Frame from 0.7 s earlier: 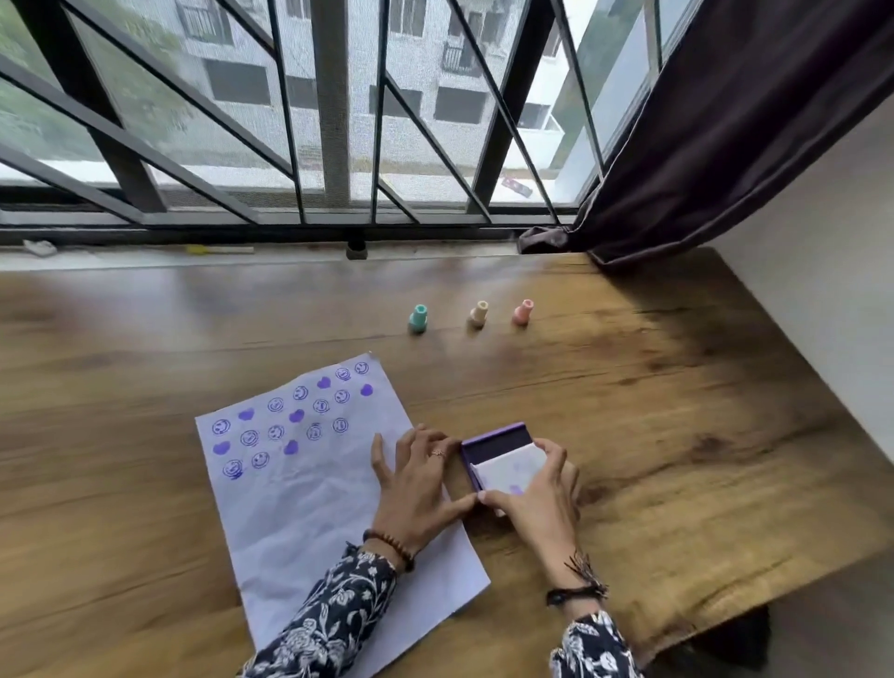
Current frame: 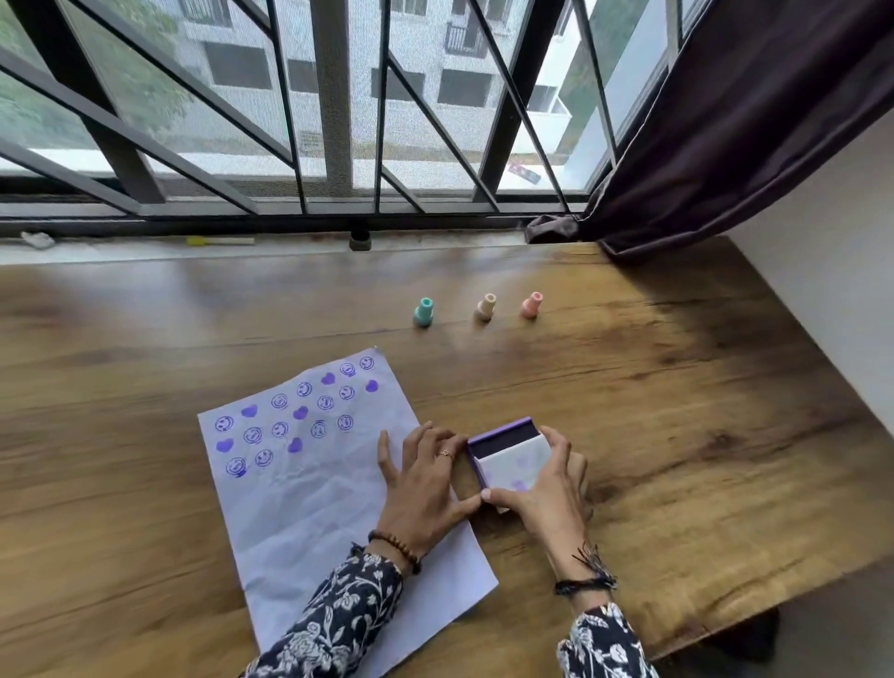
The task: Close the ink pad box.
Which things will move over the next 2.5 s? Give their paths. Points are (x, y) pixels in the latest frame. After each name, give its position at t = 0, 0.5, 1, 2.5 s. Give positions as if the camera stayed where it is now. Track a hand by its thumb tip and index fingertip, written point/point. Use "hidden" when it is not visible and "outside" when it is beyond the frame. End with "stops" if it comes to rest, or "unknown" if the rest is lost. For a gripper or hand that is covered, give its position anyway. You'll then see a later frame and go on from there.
white ink pad lid: (517, 467) (516, 463) (514, 461) (559, 392)
purple ink pad base: (504, 440) (505, 439) (504, 437) (557, 373)
left hand: (488, 488)/(464, 429) (486, 483)/(464, 428) (483, 483)/(465, 428) (538, 405)/(526, 393)
right hand: (480, 496)/(541, 427) (479, 491)/(540, 420) (476, 490)/(542, 420) (592, 417)/(610, 390)

